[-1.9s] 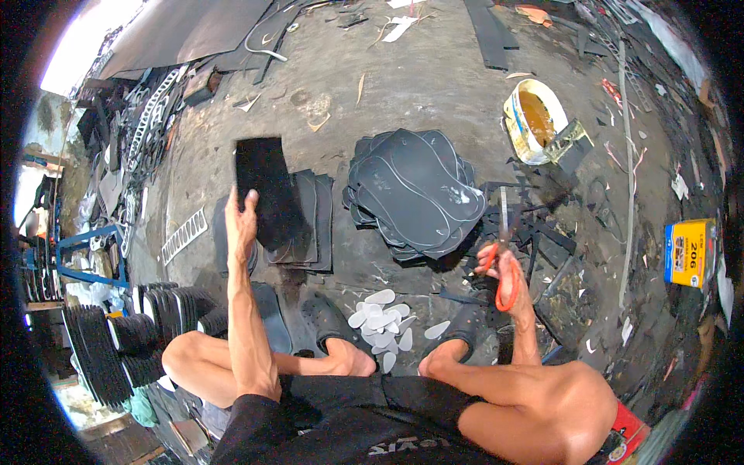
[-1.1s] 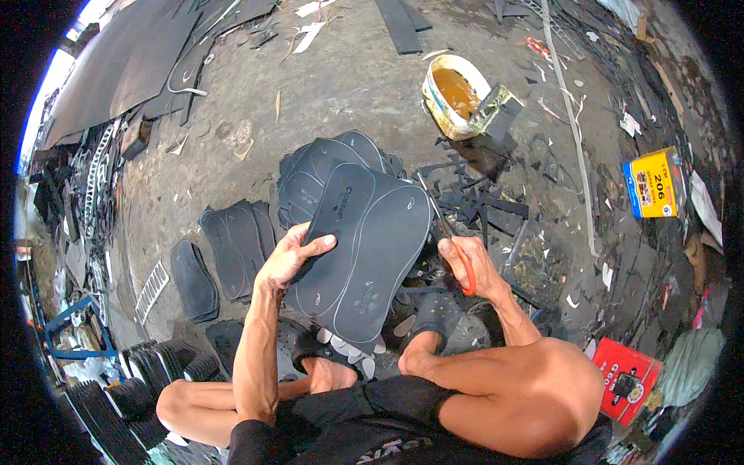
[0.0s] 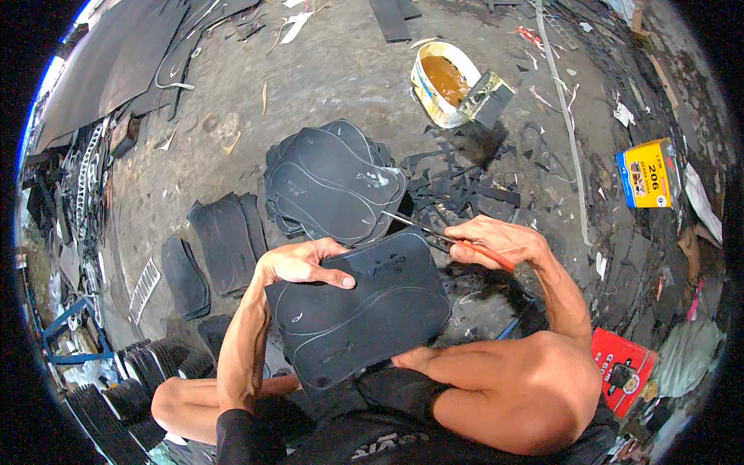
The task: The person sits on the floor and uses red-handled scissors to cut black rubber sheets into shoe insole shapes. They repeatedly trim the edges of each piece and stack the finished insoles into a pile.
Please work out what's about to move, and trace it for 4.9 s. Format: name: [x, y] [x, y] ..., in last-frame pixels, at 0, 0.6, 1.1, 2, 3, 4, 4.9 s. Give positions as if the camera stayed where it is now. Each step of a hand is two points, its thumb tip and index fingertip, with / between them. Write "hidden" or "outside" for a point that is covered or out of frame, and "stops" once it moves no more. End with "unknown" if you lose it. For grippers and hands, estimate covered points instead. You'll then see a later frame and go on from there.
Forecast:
red-handled scissors: [451, 241] [480, 206] [454, 209] [451, 218] [427, 223] [460, 228] [458, 232]
black rubber sheet with two insole outlines: [360, 308] [348, 237] [347, 178] [335, 178] [331, 168] stops
black rubber sheet with two insole outlines: [221, 242] [221, 242] [221, 242] [221, 242] [230, 179] [370, 246] [372, 293]
left hand: [351, 287]/[361, 276] [322, 237]/[318, 220] [349, 220]/[345, 214] [362, 210]/[350, 197] [223, 201]/[215, 175] [347, 251]/[348, 239] [355, 279]/[381, 258]
right hand: [450, 252]/[466, 250] [478, 210]/[489, 233] [450, 210]/[454, 229] [450, 217]/[431, 238] [432, 226]/[413, 234] [456, 235]/[468, 256] [457, 249]/[480, 246]

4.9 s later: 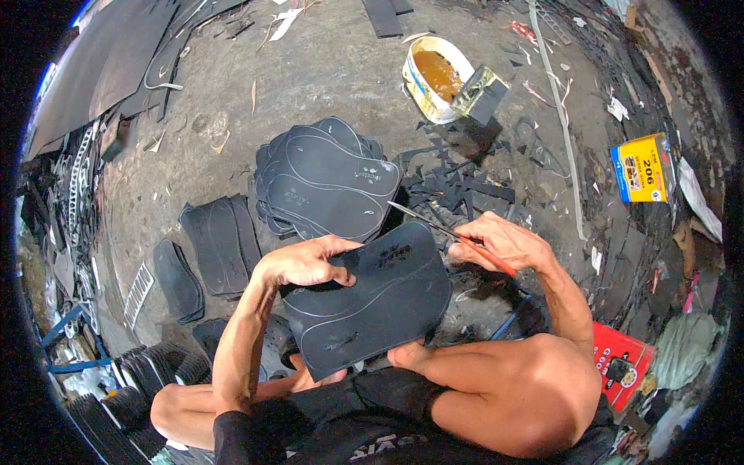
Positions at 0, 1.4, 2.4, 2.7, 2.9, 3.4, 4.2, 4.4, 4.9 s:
red-handled scissors: [453, 236] [418, 229] [447, 227] [442, 228] [430, 231] [410, 208] [438, 225] [435, 228] [457, 205]
black rubber sheet with two insole outlines: [367, 300] [327, 210] [329, 180] stops
black rubber sheet with two insole outlines: [216, 245] [216, 245] [216, 245] [218, 246] [217, 255] [328, 225] [353, 276] [347, 281] [311, 181]
left hand: [349, 286]/[375, 264] [372, 216]/[366, 213] [261, 230]/[240, 229] [234, 257]/[199, 265] [207, 263]/[199, 260] [296, 226]/[288, 196] [332, 253]/[344, 223] [338, 257]/[346, 229] [303, 210]/[298, 190]
right hand: [453, 253]/[475, 249] [410, 230]/[406, 247] [443, 229]/[430, 251] [438, 232]/[429, 253] [421, 237]/[416, 246] [413, 207]/[403, 220] [434, 239]/[448, 235] [435, 245]/[453, 241] [457, 212]/[453, 230]

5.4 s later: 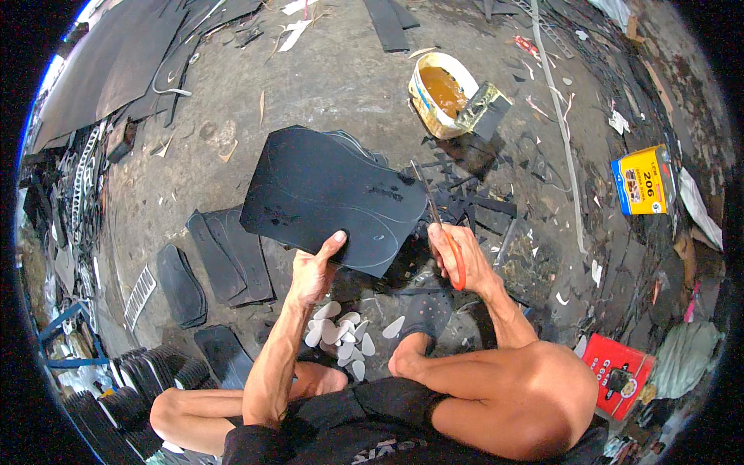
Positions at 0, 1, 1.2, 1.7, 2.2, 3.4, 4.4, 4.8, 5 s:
red-handled scissors: [439, 226] [458, 221] [418, 247] [462, 228] [467, 233] [452, 236] [424, 237] stops
black rubber sheet with two insole outlines: [334, 201] [301, 189] [315, 186] [332, 189] [313, 187] stops
black rubber single insole piece: [215, 256] [215, 256] [215, 256] [215, 256] [215, 254] [358, 274] [315, 205] stops
left hand: [340, 236]/[337, 222] [331, 217]/[326, 205] [355, 204]/[351, 200] [356, 217]/[344, 200] [231, 259]/[203, 272] [357, 284]/[359, 236] [365, 222]/[341, 210] [371, 226]/[341, 213] [368, 227]/[353, 211]
right hand: [430, 228]/[440, 246] [460, 224]/[441, 244] [411, 254]/[405, 256] [461, 229]/[443, 251] [461, 234]/[449, 248] [451, 243]/[459, 244] [416, 247]/[429, 248] [417, 251]/[426, 253] [421, 251]/[431, 252]

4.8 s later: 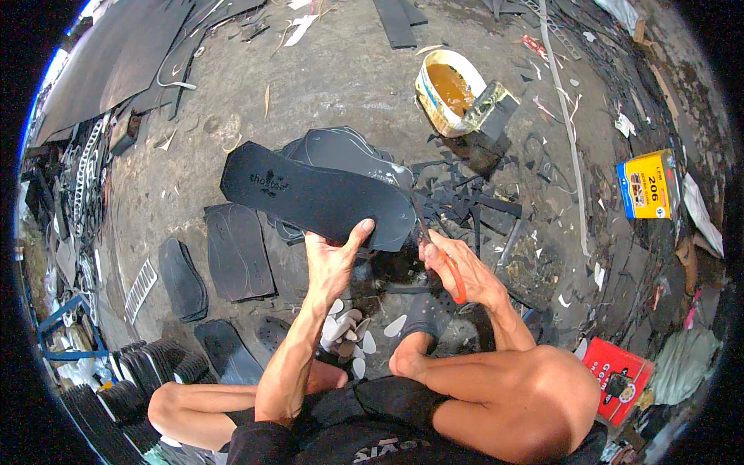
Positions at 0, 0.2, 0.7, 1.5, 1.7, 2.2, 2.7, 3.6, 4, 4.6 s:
red-handled scissors: [429, 241] [432, 240] [452, 230] [416, 243] [418, 243] [420, 244] [438, 235] [444, 239] [430, 241] [440, 240]
black rubber single insole piece: [320, 200] [323, 197] [302, 197] [339, 233] [338, 240] [341, 242] [334, 242] [238, 144] stops
black rubber sheet with two insole outlines: [238, 252] [238, 252] [238, 252] [238, 252] [238, 252] [238, 252] [238, 252] [244, 247] [216, 221] [353, 252]
left hand: [375, 223]/[344, 210] [372, 224]/[357, 208] [353, 212]/[336, 201] [383, 218]/[383, 221] [387, 222]/[385, 231] [386, 225]/[394, 237] [375, 224]/[369, 221] [256, 253]/[221, 257] [203, 221]/[206, 211] [331, 253]/[322, 202]
right hand: [421, 250]/[430, 251] [425, 249]/[435, 251] [446, 235]/[441, 254] [415, 244]/[404, 262] [411, 249]/[403, 267] [416, 246]/[407, 271] [447, 232]/[424, 262] [446, 239]/[430, 266] [427, 249]/[409, 250] [430, 250]/[439, 246]

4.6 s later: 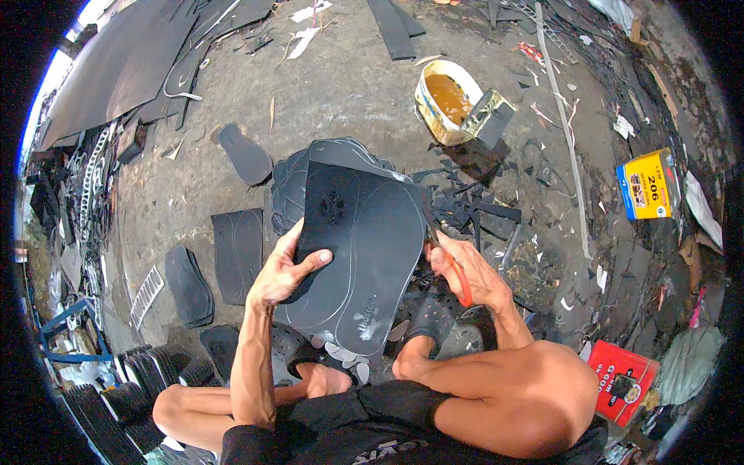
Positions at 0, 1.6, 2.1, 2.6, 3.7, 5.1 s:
red-handled scissors: [438, 244] [459, 234] [457, 239] [462, 248] [455, 252] [456, 234]
black rubber sheet with two insole outlines: [355, 256] [349, 212] [355, 216] [370, 215] [269, 172] [338, 193]
left hand: [334, 258]/[324, 210] [360, 244]/[353, 234] [362, 246]/[349, 252] [365, 241]/[356, 241] [313, 185]/[317, 202] [272, 227]/[245, 219]
right hand: [428, 254]/[438, 251] [457, 239]/[456, 250] [456, 241]/[459, 260] [464, 251]/[463, 271] [459, 259]/[445, 266] [441, 238]/[454, 242]

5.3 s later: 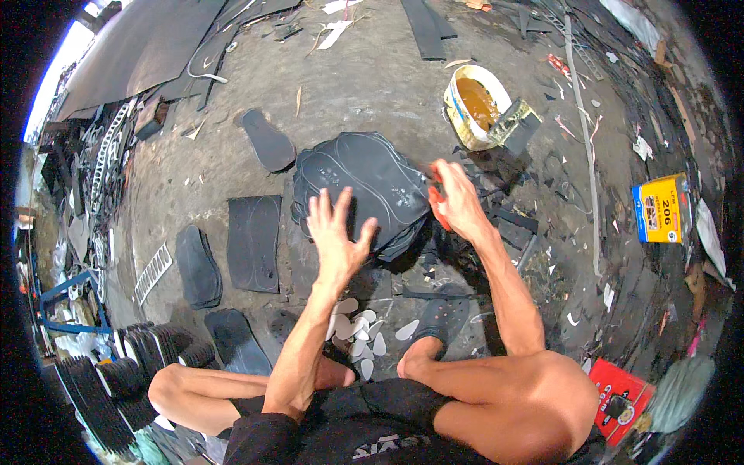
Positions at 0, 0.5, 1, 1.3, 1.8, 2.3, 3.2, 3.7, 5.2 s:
red-handled scissors: [435, 186] [436, 196] [491, 210] [466, 232] [469, 217] [506, 236] [481, 255] [509, 232] [440, 249]
black rubber sheet with two insole outlines: [253, 243] [253, 243] [253, 240] [262, 167] [397, 222] [381, 258] [388, 286] [387, 215] [357, 199]
left hand: [368, 223]/[345, 191] [317, 216]/[297, 192] [234, 249]/[228, 243] [244, 192]/[244, 178] [367, 234]/[363, 218] [352, 242]/[351, 222] [385, 254]/[385, 254] [360, 219]/[358, 210] [403, 219]/[400, 211]
right hand: [430, 195]/[439, 178] [437, 205]/[439, 183] [473, 212]/[479, 217] [462, 239]/[450, 246] [460, 215]/[463, 215] [507, 239]/[497, 255] [485, 270]/[489, 266] [503, 243]/[507, 256] [428, 248]/[421, 247]

